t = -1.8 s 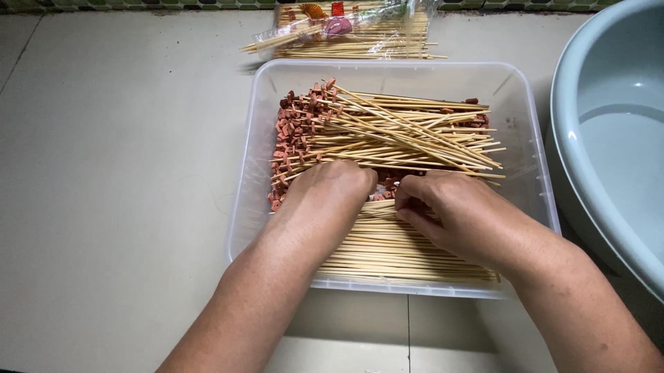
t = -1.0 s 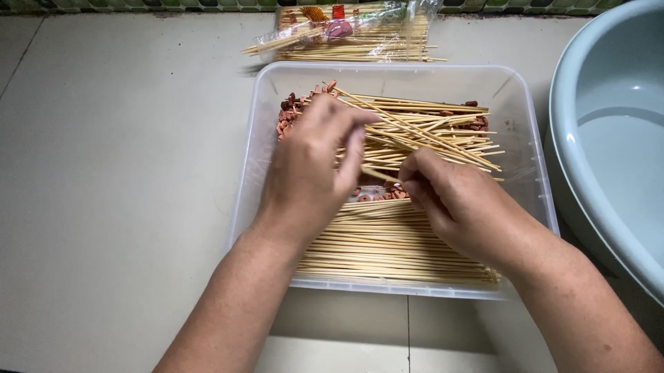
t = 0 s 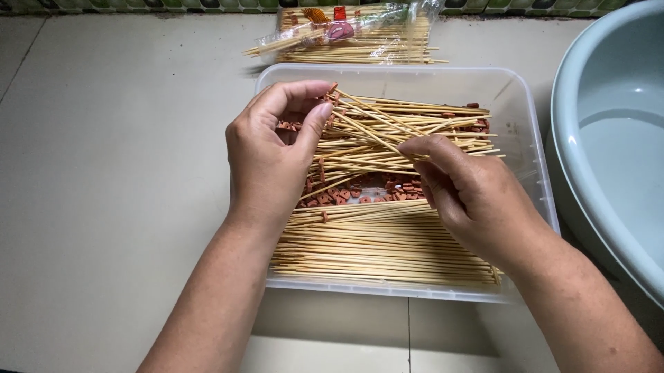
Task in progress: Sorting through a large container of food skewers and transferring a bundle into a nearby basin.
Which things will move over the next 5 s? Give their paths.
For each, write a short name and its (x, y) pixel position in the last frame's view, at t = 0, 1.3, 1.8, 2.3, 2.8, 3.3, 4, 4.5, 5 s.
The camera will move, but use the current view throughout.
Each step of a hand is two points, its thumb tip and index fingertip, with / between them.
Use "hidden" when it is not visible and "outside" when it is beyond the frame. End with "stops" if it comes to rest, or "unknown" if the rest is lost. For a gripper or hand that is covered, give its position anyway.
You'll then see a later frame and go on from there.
bamboo skewer: hidden hidden hidden hidden (393, 208) (407, 196) (401, 164) (394, 152) (393, 131)
small sausage slice: hidden hidden hidden hidden hidden hidden (333, 100) (310, 88) (288, 77)
left hand: (327, 109)/(329, 92) (368, 165)/(379, 158) (359, 207)/(369, 202) (362, 206)/(374, 202) (357, 209)/(374, 195) (357, 145)/(383, 125) (326, 107)/(330, 91) (306, 92)/(308, 80) (285, 83)/(287, 70)
right hand: (429, 185)/(404, 148) (406, 211)/(388, 200) (406, 243)/(403, 237) (416, 247)/(411, 243) (415, 244)/(406, 242) (405, 207)/(401, 197) (417, 181)/(409, 167) (399, 160)/(396, 156) (401, 140)/(399, 130)

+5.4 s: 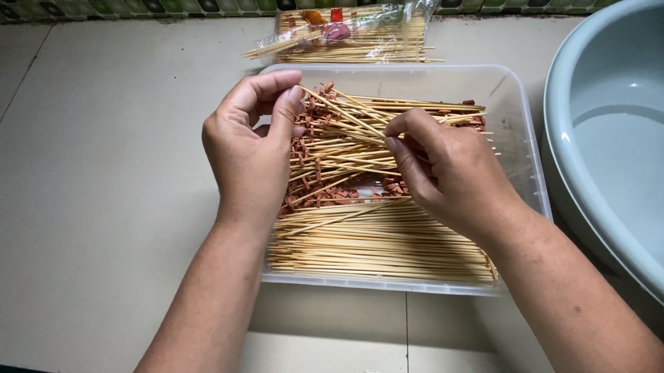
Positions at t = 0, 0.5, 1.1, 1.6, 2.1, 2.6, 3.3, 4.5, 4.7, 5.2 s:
bamboo skewer: (386, 138) (385, 142) (397, 145) (418, 123) (391, 108) stops
small sausage slice: (299, 88) (296, 88) (324, 99) (328, 98) hidden hidden hidden hidden hidden hidden
left hand: (296, 94)/(297, 79) (293, 93)/(287, 74) (318, 103)/(319, 97) (328, 112)/(324, 89) (358, 156)/(370, 148) (348, 205)/(354, 208) (337, 194)/(351, 206) (342, 199)/(361, 211) (330, 189)/(344, 197) (294, 212)/(309, 210)
right hand: (395, 148)/(390, 141) (393, 151)/(390, 144) (398, 154)/(393, 145) (420, 136)/(405, 132) (386, 204)/(368, 199) (389, 244)/(391, 240) (387, 240)/(394, 239) stops

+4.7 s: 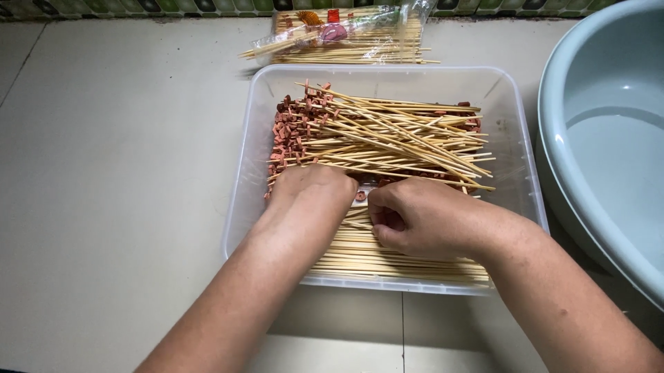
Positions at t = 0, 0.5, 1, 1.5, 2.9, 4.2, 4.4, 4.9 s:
bamboo skewer: hidden (372, 209) (374, 209) (375, 209) (393, 144) stops
small sausage slice: hidden hidden hidden hidden (325, 88) (327, 88) (326, 89) (333, 104)
left hand: (326, 188)/(340, 196) (290, 211)/(305, 209) (270, 197)/(295, 204) (324, 172)/(336, 169) (319, 99)/(322, 82) (324, 98)/(320, 89) (320, 98)/(320, 88) (325, 113)/(330, 96)
right hand: (384, 236)/(390, 236) (383, 236)/(390, 237) (382, 235)/(389, 236) (379, 229)/(389, 229) (398, 159)/(373, 129) (402, 160)/(375, 131) stops

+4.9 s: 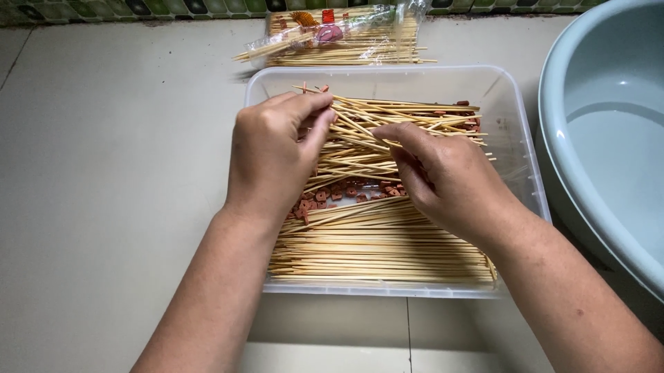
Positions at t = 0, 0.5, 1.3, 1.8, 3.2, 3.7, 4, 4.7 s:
bamboo skewer: (394, 146) (416, 125) (400, 131) (400, 131) (400, 131) (400, 131) (400, 131) hidden
bamboo skewer: hidden hidden hidden hidden (376, 221) (375, 219) (370, 226) (393, 152)
small sausage slice: (331, 106) (328, 91) hidden hidden hidden hidden hidden hidden
left hand: (323, 115)/(328, 97) (322, 100)/(324, 88) (362, 132)/(346, 141) (296, 209)/(296, 217) (295, 203)/(306, 210) (289, 195)/(300, 212) (315, 151)/(332, 154) (303, 106)/(312, 94)
right hand: (403, 165)/(377, 133) (415, 131)/(404, 115) (377, 207)/(365, 207) (386, 239)/(384, 230) (393, 249)/(394, 247) (389, 246)/(392, 245) (378, 240)/(378, 239) (387, 145)/(383, 144)

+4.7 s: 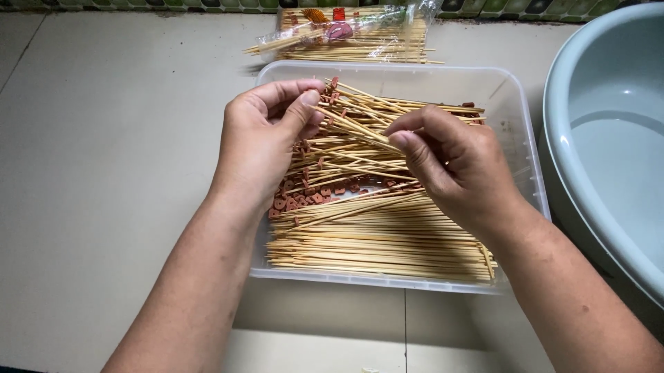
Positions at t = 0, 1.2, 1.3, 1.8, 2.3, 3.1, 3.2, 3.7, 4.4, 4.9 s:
bamboo skewer: (399, 148) (401, 146) (401, 146) (403, 146) (404, 143) (402, 148) (402, 148) (404, 137) (415, 120) (415, 136)
small sausage slice: (317, 95) (319, 93) (320, 93) (331, 96) (335, 98) (336, 100) (336, 102) (331, 93) (338, 80) (340, 93)
small sausage slice: hidden hidden hidden hidden hidden hidden hidden hidden (304, 82) (334, 95)
left hand: (312, 100)/(320, 89) (317, 102)/(318, 83) (321, 103)/(320, 85) (328, 109)/(326, 86) (328, 111)/(331, 86) (339, 110)/(338, 91) (344, 114)/(343, 96) (336, 105)/(330, 92) (315, 91)/(308, 80) (328, 102)/(333, 86)
right hand: (394, 141)/(390, 140) (403, 159)/(372, 131) (403, 161)/(372, 129) (405, 161)/(373, 128) (412, 159)/(376, 123) (405, 160)/(377, 127) (401, 159)/(377, 129) (405, 146)/(394, 130) (415, 126)/(401, 113) (413, 139)/(406, 119)

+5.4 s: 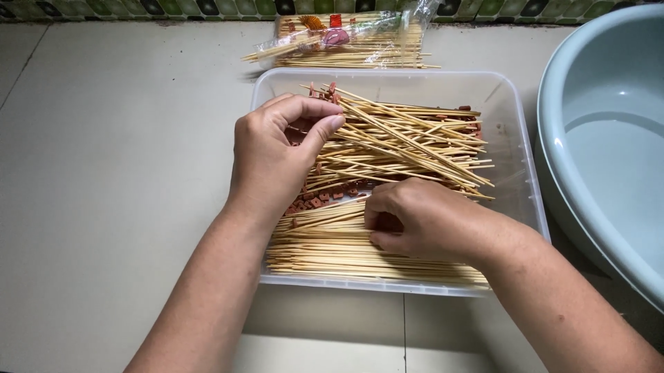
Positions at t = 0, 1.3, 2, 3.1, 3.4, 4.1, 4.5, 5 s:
bamboo skewer: hidden (389, 144) (385, 151) (391, 153) (391, 154) (411, 143) stops
small sausage slice: (340, 113) (316, 90) (318, 96) (328, 101) (336, 101) hidden hidden hidden
left hand: (337, 122)/(338, 116) (312, 99)/(313, 90) (320, 106)/(322, 94) (326, 106)/(326, 93) (331, 109)/(331, 97) (326, 107)/(309, 68) (310, 180)/(312, 188) (299, 169)/(313, 166)
right hand: (382, 242)/(378, 235) (396, 154)/(387, 146) (392, 161)/(384, 152) (394, 164)/(383, 146) (393, 161)/(383, 142) (443, 132)/(423, 106) (374, 241)/(375, 235) (380, 241)/(383, 235)

